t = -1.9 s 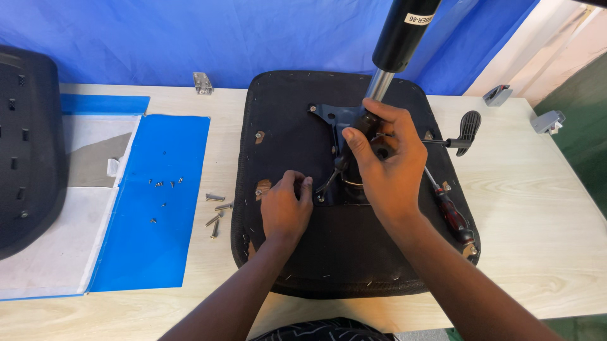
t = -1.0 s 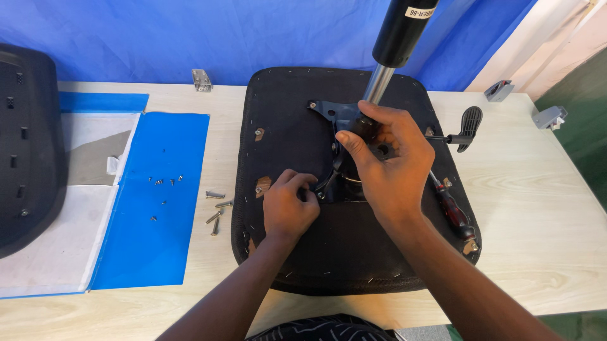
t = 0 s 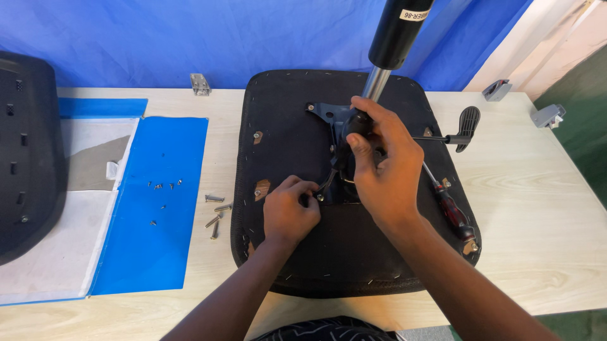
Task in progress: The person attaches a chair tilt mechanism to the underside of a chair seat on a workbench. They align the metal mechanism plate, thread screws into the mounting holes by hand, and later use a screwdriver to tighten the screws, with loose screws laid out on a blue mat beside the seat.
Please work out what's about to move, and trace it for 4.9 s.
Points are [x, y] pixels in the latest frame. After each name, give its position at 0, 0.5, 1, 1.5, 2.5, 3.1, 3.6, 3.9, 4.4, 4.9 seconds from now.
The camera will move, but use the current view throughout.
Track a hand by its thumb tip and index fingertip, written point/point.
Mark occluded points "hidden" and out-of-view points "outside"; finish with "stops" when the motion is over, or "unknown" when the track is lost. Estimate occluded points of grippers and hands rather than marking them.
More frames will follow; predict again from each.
left hand: [310, 199]/[315, 188] [312, 199]/[318, 193] [311, 200]/[317, 194] [311, 200]/[317, 194] [321, 201]/[317, 195] [320, 202]/[319, 193] [321, 202]/[319, 194] stops
right hand: [343, 134]/[356, 101] [337, 136]/[350, 104] [338, 135]/[355, 109] [344, 140]/[360, 113] [342, 137]/[361, 104] [346, 141]/[362, 109] [340, 140]/[359, 113] [348, 139]/[357, 109] [350, 134]/[368, 104] [344, 134]/[365, 107]

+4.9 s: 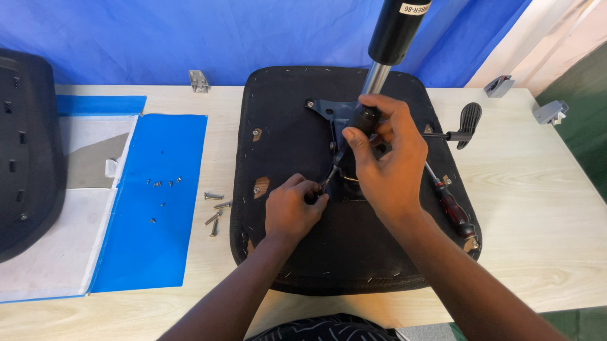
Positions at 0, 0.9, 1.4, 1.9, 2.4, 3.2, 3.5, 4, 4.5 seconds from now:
black-handled screwdriver: [346, 147] [342, 148] [344, 146] [339, 140] [333, 151] [336, 152] [340, 146] stops
right hand: [343, 129]/[364, 102] [347, 132]/[359, 95] [346, 129]/[361, 96] [338, 124]/[369, 81] [323, 133]/[341, 101] [332, 132]/[360, 102] [348, 135]/[365, 98] [347, 133]/[361, 98] [338, 131]/[357, 98]

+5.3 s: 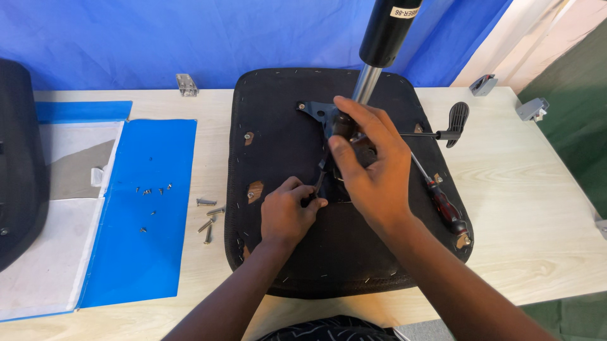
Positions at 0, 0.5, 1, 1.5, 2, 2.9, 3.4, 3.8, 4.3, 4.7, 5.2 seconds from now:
right hand: [332, 141]/[339, 101] [334, 131]/[351, 95] [323, 135]/[338, 105] [323, 136]/[343, 110] [326, 142]/[343, 110] [340, 139]/[361, 107] [336, 138]/[351, 108] [335, 143]/[350, 110] [330, 140]/[344, 105] [334, 136]/[345, 97] [335, 131]/[350, 102]

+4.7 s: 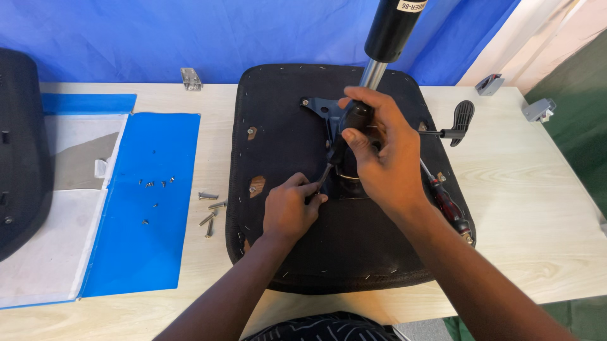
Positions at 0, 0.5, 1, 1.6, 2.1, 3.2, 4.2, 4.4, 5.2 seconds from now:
right hand: [338, 131]/[350, 92] [339, 125]/[355, 96] [345, 128]/[358, 92] [331, 148]/[349, 113] [343, 144]/[357, 109] [349, 130]/[360, 94] [335, 135]/[350, 106] [344, 128]/[353, 96] [352, 132]/[357, 98]

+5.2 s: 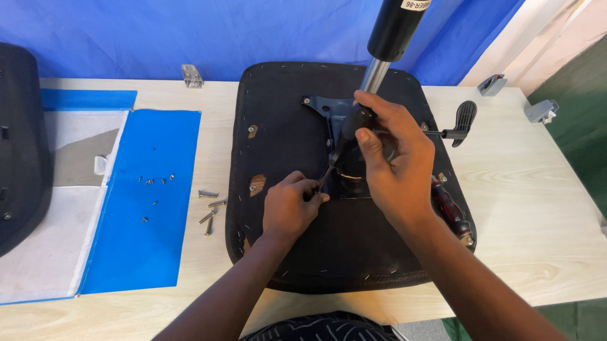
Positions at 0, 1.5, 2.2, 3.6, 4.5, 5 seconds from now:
right hand: [354, 131]/[360, 96] [340, 131]/[355, 94] [338, 128]/[349, 96] [353, 127]/[363, 95] [342, 135]/[359, 96] [351, 131]/[360, 95]

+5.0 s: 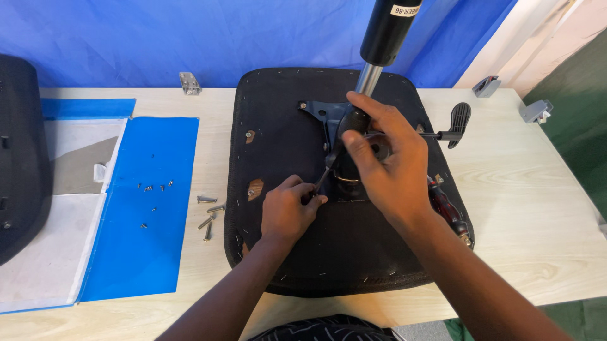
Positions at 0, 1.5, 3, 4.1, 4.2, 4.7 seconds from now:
right hand: [344, 135]/[352, 99] [337, 126]/[343, 106] [348, 127]/[358, 96] [344, 124]/[357, 93] [349, 126]/[364, 91] [348, 126]/[360, 99]

